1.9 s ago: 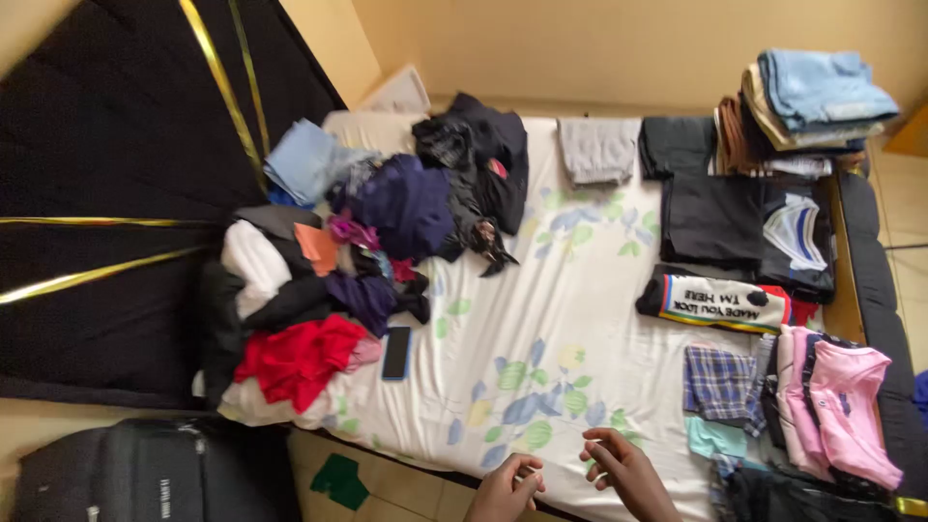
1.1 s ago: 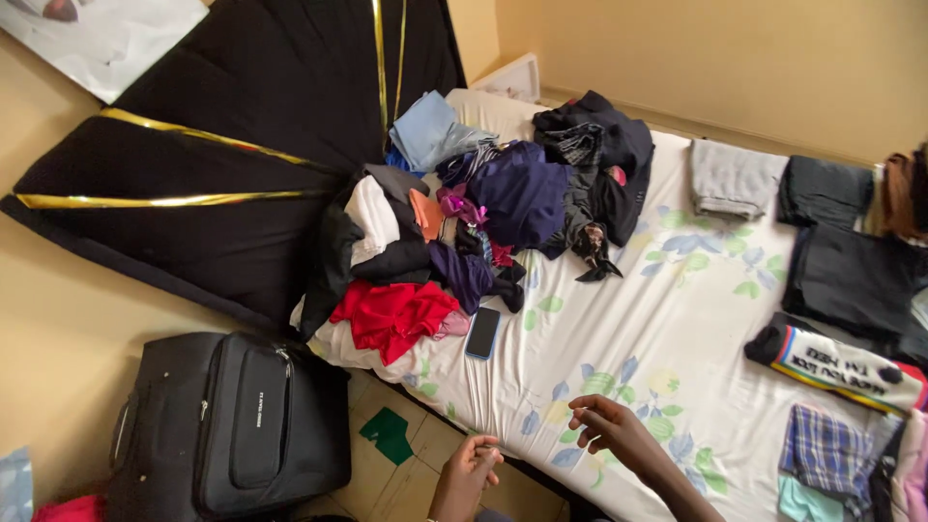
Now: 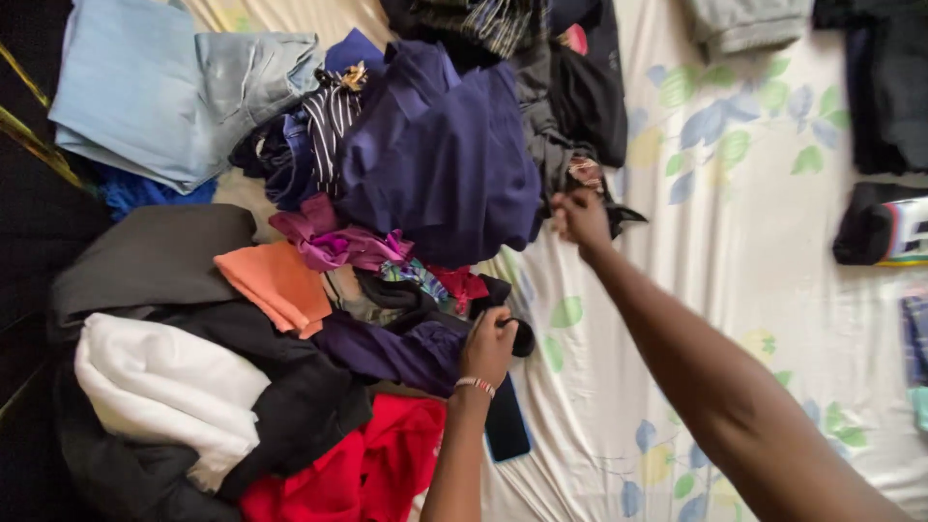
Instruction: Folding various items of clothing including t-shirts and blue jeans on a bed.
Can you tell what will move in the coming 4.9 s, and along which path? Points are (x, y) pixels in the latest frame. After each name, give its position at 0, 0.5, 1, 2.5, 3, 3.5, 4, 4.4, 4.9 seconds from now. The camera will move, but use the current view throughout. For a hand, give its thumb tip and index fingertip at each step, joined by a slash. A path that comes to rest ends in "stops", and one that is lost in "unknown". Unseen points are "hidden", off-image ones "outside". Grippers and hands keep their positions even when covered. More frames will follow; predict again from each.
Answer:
dark grey printed t-shirt: (548, 138) (685, 319) outside outside hidden hidden outside outside hidden
left hand: (514, 322)/(507, 313) (585, 322)/(616, 316) outside outside outside outside outside outside outside
right hand: (559, 199)/(561, 200) (653, 413)/(640, 418) outside outside outside unknown

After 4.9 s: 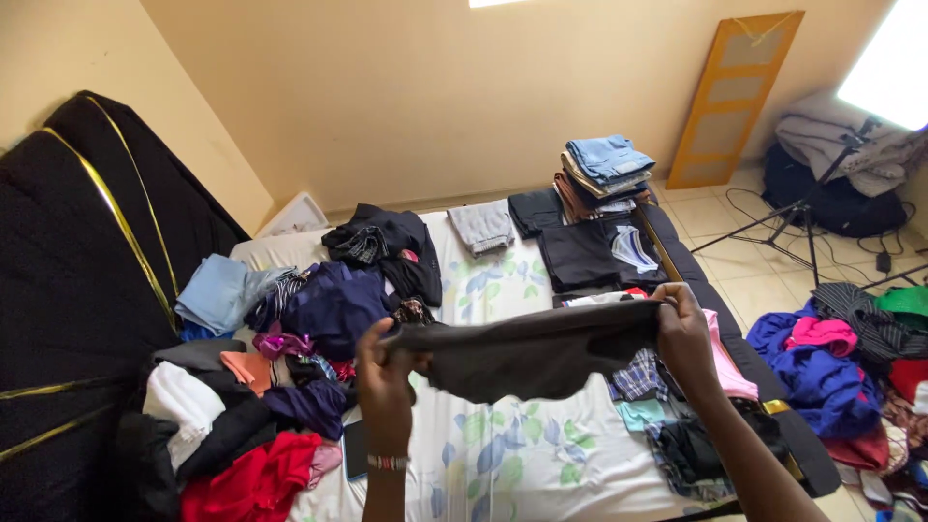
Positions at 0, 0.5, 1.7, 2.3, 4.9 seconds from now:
dark grey printed t-shirt: (525, 355) (513, 390) (494, 395) (486, 421) (464, 322)
left hand: (410, 347)/(397, 324) (400, 364)/(396, 343) (366, 369)/(367, 352) (363, 347)/(363, 341) (399, 337)/(395, 339)
right hand: (661, 304)/(653, 301) (621, 316)/(623, 336) (573, 358)/(566, 339) (580, 386)/(580, 378) (496, 283)/(500, 286)

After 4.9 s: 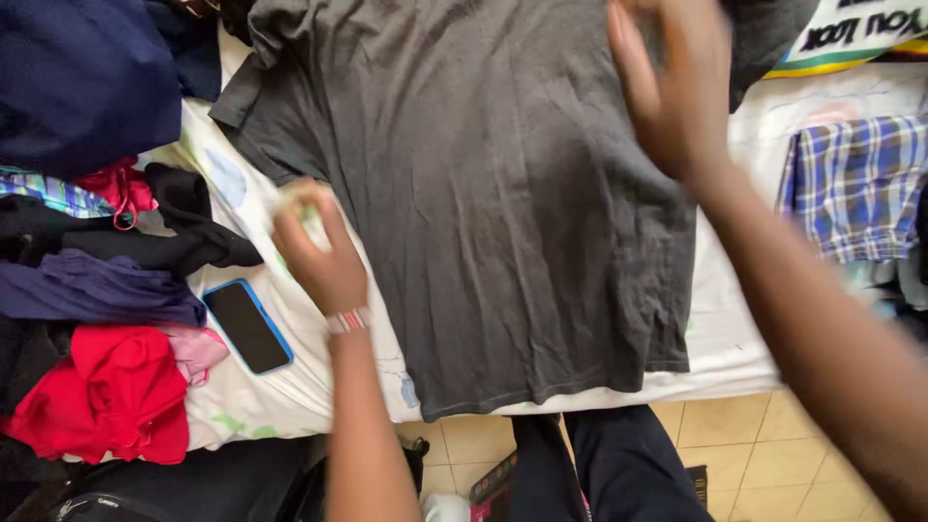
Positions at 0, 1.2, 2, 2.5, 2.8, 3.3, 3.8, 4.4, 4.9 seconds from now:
dark grey printed t-shirt: (500, 196) (530, 260) (550, 238) (486, 239) (420, 265) (439, 247) (501, 243) (540, 252) (589, 234)
left hand: (321, 202)/(311, 200) (428, 445)/(422, 457) (358, 269)/(361, 257) (346, 239)/(356, 219) (300, 221)/(315, 204) (273, 242)/(282, 221) (360, 232)/(344, 193) (555, 210)/(557, 202) (697, 71)/(694, 69)
right hand: (632, 70)/(641, 76) (679, 417)/(685, 417) (476, 292)/(480, 281) (288, 171)/(283, 151) (199, 159)/(204, 149) (380, 177)/(370, 173) (407, 161)/(408, 160) (708, 237)/(702, 227) (673, 170)/(675, 174)

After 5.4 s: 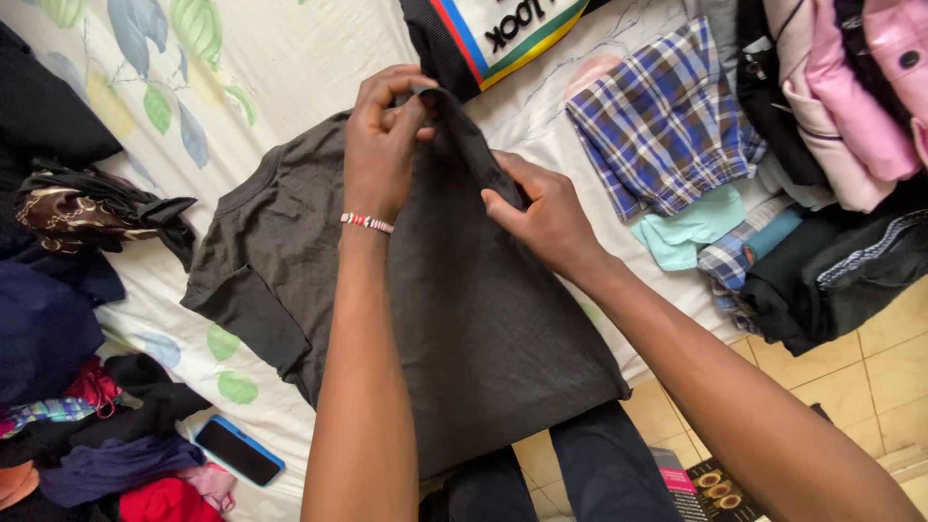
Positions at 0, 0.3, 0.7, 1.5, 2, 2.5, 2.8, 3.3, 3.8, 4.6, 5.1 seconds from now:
dark grey printed t-shirt: (428, 283) (422, 291) (389, 314) (403, 315) (391, 326) (427, 289) (414, 307) (422, 355) (412, 405) (455, 370) (456, 336)
left hand: (419, 101)/(427, 89) (351, 167)/(359, 150) (297, 304)/(305, 296) (257, 335)/(265, 321) (253, 341)/(233, 327) (292, 397)/(288, 383) (394, 490)/(396, 490) (460, 491)/(445, 494) outside (446, 484)/(447, 472) (478, 468)/(477, 453)
right hand: (484, 199)/(483, 160) (437, 255)/(438, 193) (432, 299)/(432, 281) (378, 491)/(417, 480) (399, 494)/(420, 494) (405, 478)/(420, 476) (433, 454)/(436, 453) (410, 438)/(417, 438) (415, 438)/(419, 442) (470, 501)/(472, 494) (485, 503)/(488, 498)

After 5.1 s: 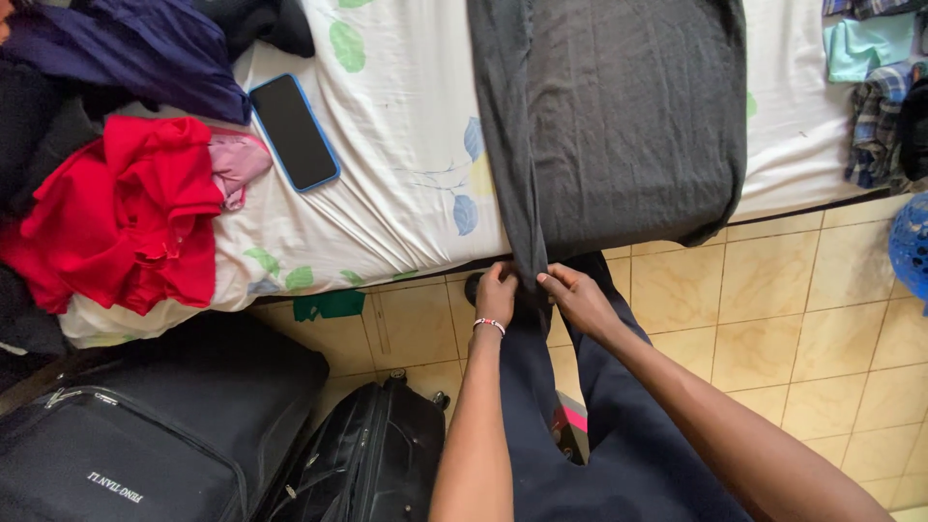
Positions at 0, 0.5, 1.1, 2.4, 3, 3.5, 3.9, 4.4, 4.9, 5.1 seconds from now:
dark grey printed t-shirt: (616, 80) (610, 88) (621, 79) outside (573, 21) (539, 32) (541, 55) (558, 89) (555, 100) (554, 106)
left hand: (516, 274)/(516, 264) (518, 277)/(514, 265) (508, 295)/(498, 298) outside outside (586, 41)/(586, 69) (634, 149)/(614, 175) (619, 256)/(608, 262) (515, 318)/(514, 313) (514, 308)/(512, 304)
right hand: (540, 278)/(535, 284) (539, 276)/(541, 271) (560, 259)/(560, 261) (699, 90)/(716, 78) (655, 135)/(663, 121) (662, 206)/(674, 193) (642, 262)/(649, 234) (596, 313)/(602, 290) (645, 293)/(649, 273) (635, 294)/(641, 280)

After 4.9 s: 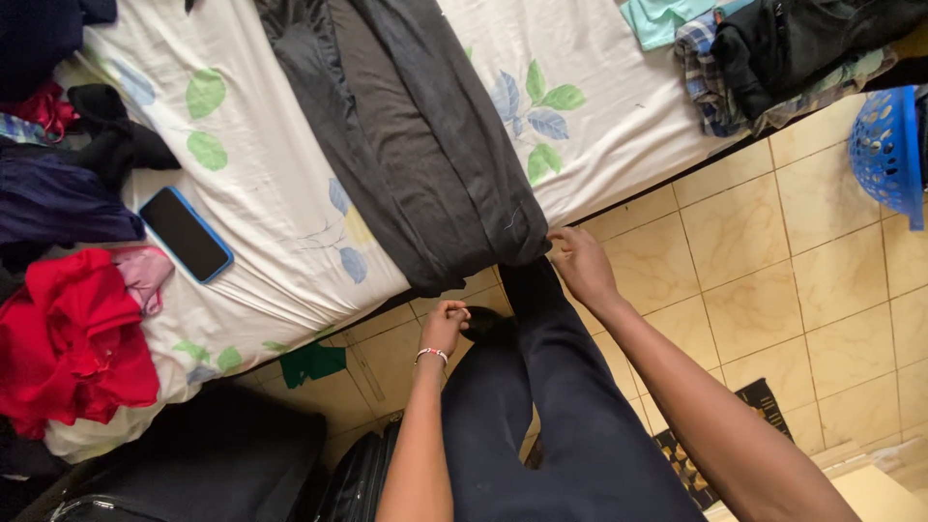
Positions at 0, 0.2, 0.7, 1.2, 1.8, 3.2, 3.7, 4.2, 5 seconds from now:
dark grey printed t-shirt: (409, 116) (414, 120) (418, 125) (430, 138) (370, 61) outside outside (345, 16) (398, 146)
left hand: (467, 313)/(468, 308) (460, 305)/(461, 302) (424, 294)/(418, 292) (452, 321)/(444, 324) (381, 250)/(370, 218) outside/(238, 11) (326, 126)/(320, 144) (354, 157)/(351, 110) (324, 164)/(327, 156)
right hand: (553, 255)/(551, 235) (549, 258)/(550, 244) (540, 244)/(553, 240) (551, 282)/(547, 270) (506, 181)/(487, 142) outside (444, 46)/(461, 38) (454, 98)/(423, 71) (466, 105)/(471, 106)

